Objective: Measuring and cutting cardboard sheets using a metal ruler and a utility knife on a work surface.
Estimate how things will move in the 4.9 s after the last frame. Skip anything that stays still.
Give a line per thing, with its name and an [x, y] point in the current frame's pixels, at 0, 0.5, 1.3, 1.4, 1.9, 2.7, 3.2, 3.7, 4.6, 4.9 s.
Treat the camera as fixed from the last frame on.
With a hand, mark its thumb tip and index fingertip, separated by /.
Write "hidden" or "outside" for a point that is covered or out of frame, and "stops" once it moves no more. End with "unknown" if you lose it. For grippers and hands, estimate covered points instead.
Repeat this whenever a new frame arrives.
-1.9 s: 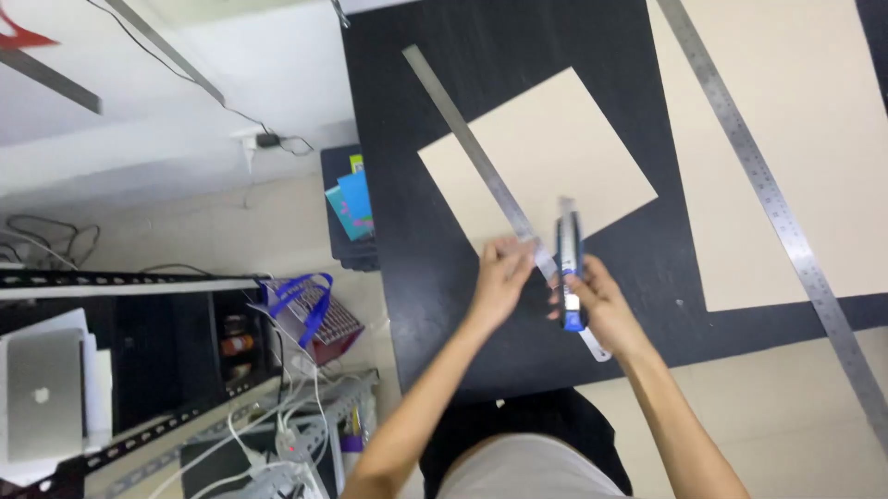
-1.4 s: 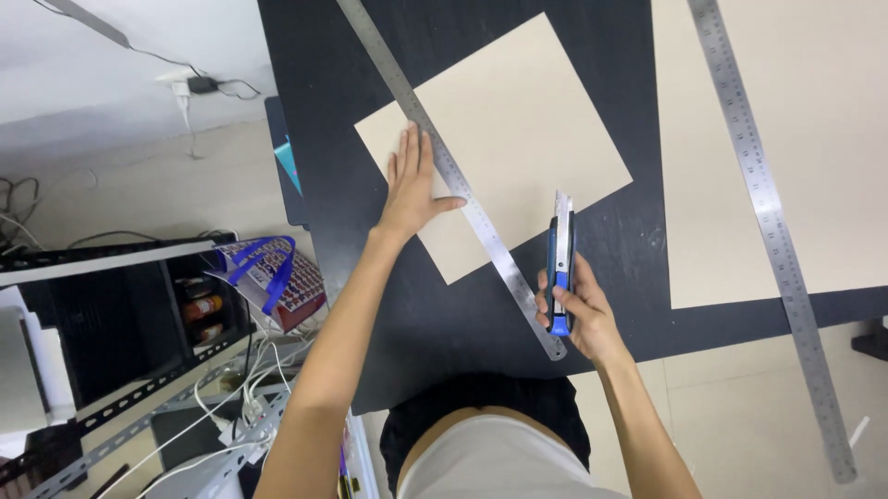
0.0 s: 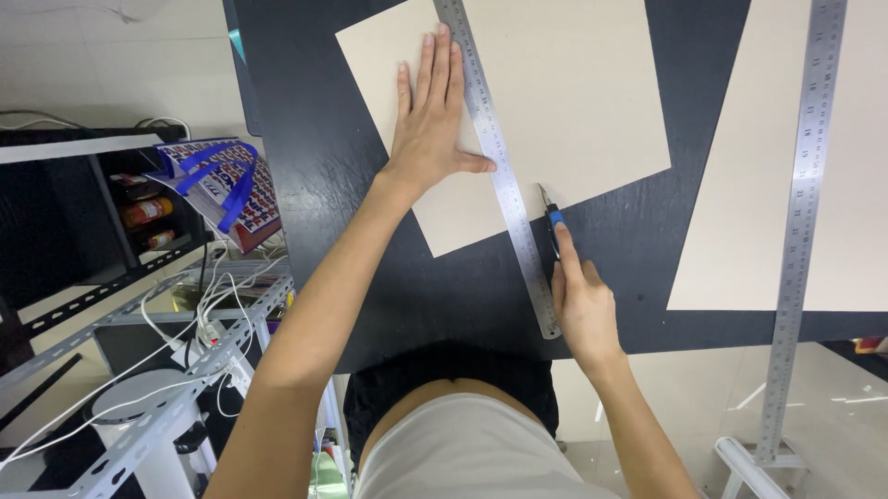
blue and black utility knife: [556, 230] [556, 229] [556, 231] [556, 231] [556, 231] [555, 230] [489, 15] [515, 119] outside [483, 15]
shorter steel ruler: [494, 150] [510, 139] stops
left hand: [496, 174]/[455, 46] [514, 164]/[467, 35] [511, 167]/[468, 36] [511, 166]/[468, 35] [512, 168]/[466, 37] [509, 170]/[468, 39] [503, 162]/[478, 37] stops
right hand: [557, 269]/[563, 228] [563, 274]/[558, 230] [567, 280]/[556, 233] [566, 280]/[555, 233] [566, 280]/[555, 233] [566, 281]/[555, 232] [503, 66]/[493, 14] [537, 169]/[511, 105] [503, 35]/outside [513, 59]/[489, 1]

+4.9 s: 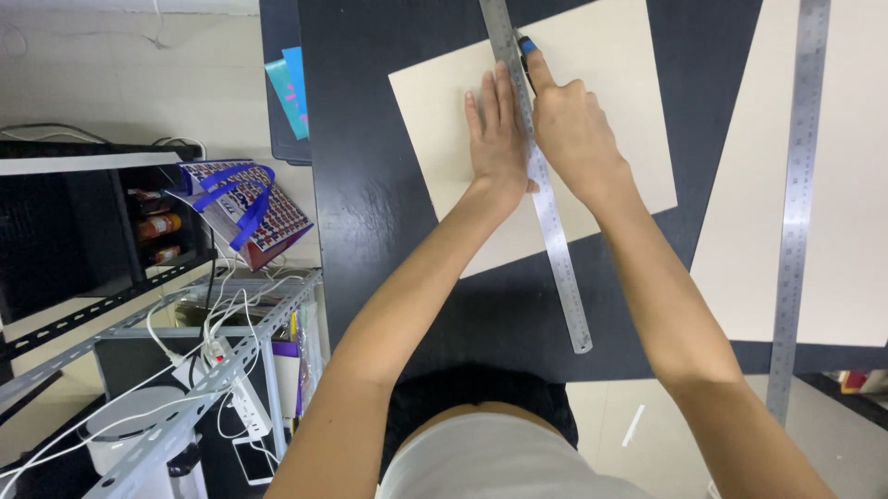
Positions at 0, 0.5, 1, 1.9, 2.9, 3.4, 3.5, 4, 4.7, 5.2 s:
blue and black utility knife: [529, 60] [593, 280] [527, 53] [586, 252] [731, 351] [724, 347] [720, 347] [649, 343] [634, 381] [628, 278]
shorter steel ruler: [536, 162] [536, 162] [536, 162] [516, 124] [807, 138] [782, 126] [773, 126] [602, 166] [571, 223] [575, 227]
small beige cardboard sheet: [536, 134] [536, 134] [536, 134] [536, 134] [536, 134] [571, 126] [536, 132] [529, 188] [535, 164] [525, 157]
rectangular beige cardboard piece: hidden hidden hidden [474, 167] outside outside outside outside outside hidden
left hand: [528, 188]/[516, 79] [533, 191]/[512, 77] [525, 188]/[514, 79] [473, 152]/[456, 60] [573, 45]/outside [571, 133]/[566, 49] [526, 140]/[496, 89] [483, 295]/[528, 230] [578, 205]/[587, 132] [569, 230]/[565, 127]
right hand: [553, 97]/[535, 48] [606, 320]/[601, 273] [534, 93]/[531, 45] [552, 300]/[585, 289] [682, 348]/[708, 337] [675, 347]/[701, 334] [673, 346]/[697, 333] [615, 357]/[630, 358] [616, 406]/[640, 382] [624, 308]/[640, 272]

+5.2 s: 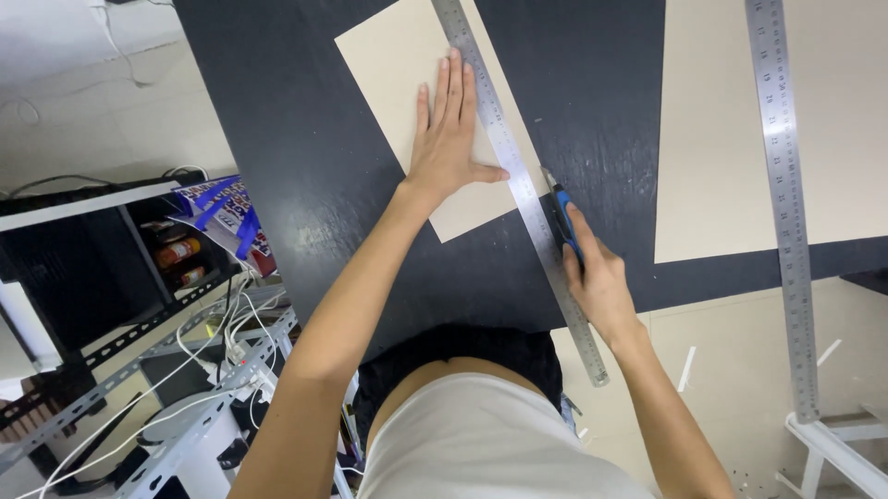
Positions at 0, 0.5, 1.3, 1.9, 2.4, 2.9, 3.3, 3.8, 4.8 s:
blue and black utility knife: [563, 216] [559, 212] [559, 207] [561, 210] [560, 211] [558, 212] [558, 212] outside [571, 232]
right hand: [567, 249]/[572, 207] [570, 250]/[571, 212] [572, 253]/[561, 207] [573, 257]/[558, 209] [571, 259]/[558, 210] [574, 261]/[557, 211] [571, 261]/[556, 212] [501, 42]/outside [591, 264]/[574, 219]

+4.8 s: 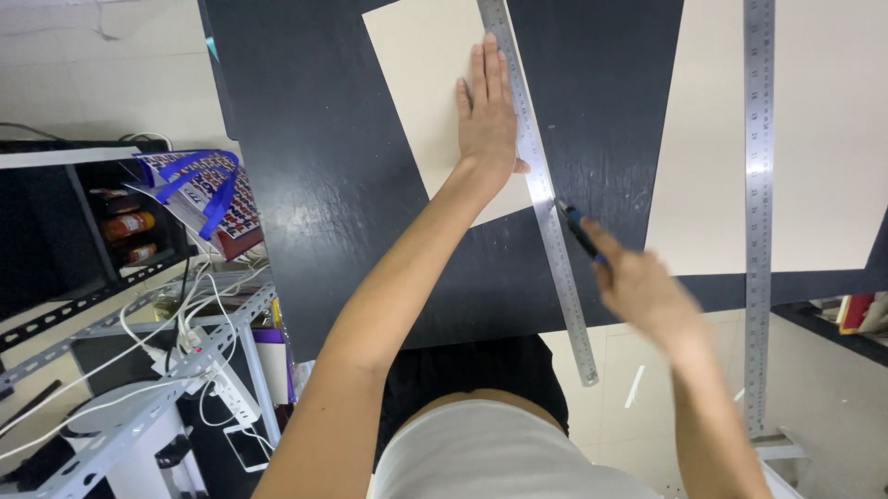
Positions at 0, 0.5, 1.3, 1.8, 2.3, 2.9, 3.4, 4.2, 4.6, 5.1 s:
blue and black utility knife: [583, 234] outside [612, 184] [573, 87] outside [734, 188] [710, 270] [608, 294] [644, 374] [821, 418]
shorter steel ruler: [537, 176] [537, 176] [537, 176] [537, 176] [537, 176] [537, 176] [537, 176] [540, 197] [576, 217] [812, 232]
small beige cardboard sheet: [459, 101] [459, 101] [459, 101] [453, 116] [456, 99] [467, 115] [432, 148] outside stops
large beige cardboard sheet: [774, 139] [774, 139] [774, 139] [774, 139] [774, 139] [774, 139] [774, 139] [774, 139] [774, 139] [886, 91]
thin cardboard strip: hidden hidden [554, 90] [531, 69] [684, 147] [855, 235] stops
left hand: [520, 172]/[504, 53] [522, 175]/[506, 60] [523, 172]/[502, 53] [458, 153]/[412, 123] [430, 108]/[415, 106] [426, 157]/[402, 165] [480, 187]/[453, 172] outside [629, 28]/[636, 0] [685, 88]/[639, 78]
right hand: [601, 266]/[586, 222] [524, 31]/outside [627, 216]/[616, 155] [553, 137]/[572, 130] [873, 227]/outside [601, 245]/[655, 221] [554, 356]/[619, 316] [568, 323]/[600, 330] [601, 379]/[619, 375] [761, 410]/[784, 405]

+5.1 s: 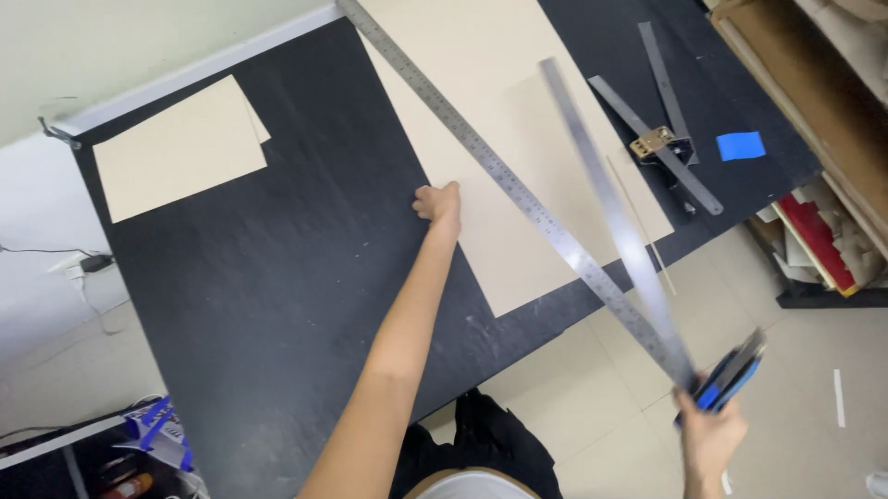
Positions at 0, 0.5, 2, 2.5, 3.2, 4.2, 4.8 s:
blue and black utility knife: [730, 373] [709, 266] [459, 267] [224, 70] [408, 15] hidden [519, 365]
shorter steel ruler: [620, 229] [692, 137] hidden hidden hidden hidden hidden
long steel ruler: [538, 219] [538, 219] [538, 219] [538, 219] [538, 219] [538, 219] [327, 285]
small beige cardboard sheet: [180, 148] [180, 148] [180, 148] [171, 142] [329, 91] [427, 122] [427, 122]
rectangular beige cardboard piece: [185, 158] [185, 158] [185, 158] [175, 135] [341, 84] [458, 108] [458, 108]
large beige cardboard sheet: [511, 139] [514, 141] [247, 316] [217, 257] [242, 252] [285, 296] [252, 292]
thin cardboard strip: [641, 225] [641, 225] [641, 225] [641, 225] [641, 225] [661, 227] [601, 218]
left hand: [454, 186]/[429, 194] [440, 195]/[432, 190] [251, 322]/[208, 323] [251, 277]/[221, 269] [253, 275]/[220, 266] [255, 287]/[221, 280] [270, 353]/[233, 308]
right hand: [680, 392]/[698, 377] [691, 296]/[704, 300] [466, 295]/[477, 294] [236, 109]/[243, 94] [392, 61]/[404, 42] [682, 204]/[697, 232] [517, 398]/[527, 372]

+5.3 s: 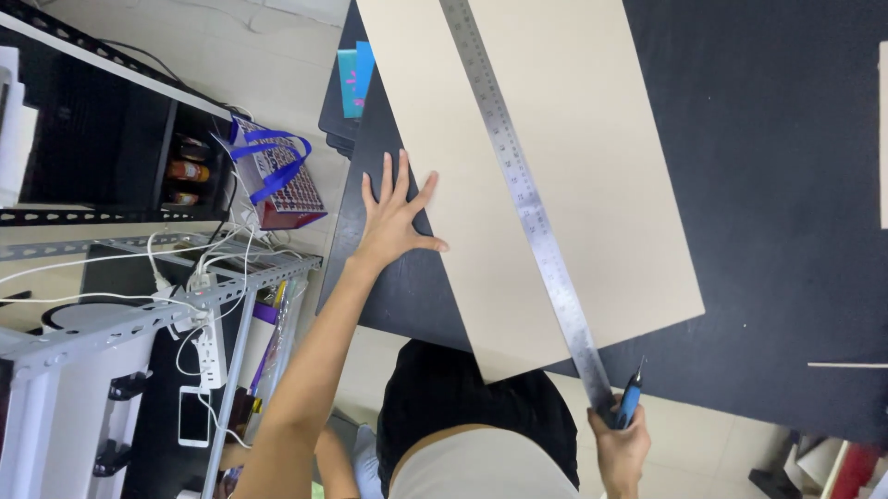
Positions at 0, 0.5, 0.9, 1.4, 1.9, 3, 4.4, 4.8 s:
blue and black utility knife: [629, 398] [642, 387] [637, 392] [608, 313] [597, 310] hidden hidden hidden
long steel ruler: [527, 201] [541, 199] [532, 205] [514, 192] [512, 198] [506, 155] [510, 146] [509, 144]
large beige cardboard sheet: [530, 166] [550, 177] [551, 195] [543, 109] stops
left hand: [450, 250]/[436, 172] [466, 231]/[446, 148] [479, 224]/[449, 145] [522, 203]/[501, 121] [525, 192]/[498, 104] [523, 162]/[511, 63] stops
right hand: [592, 412]/[612, 408] [604, 401]/[625, 397] [606, 409]/[623, 400] [614, 345]/[613, 306] [611, 351]/[606, 311] unknown

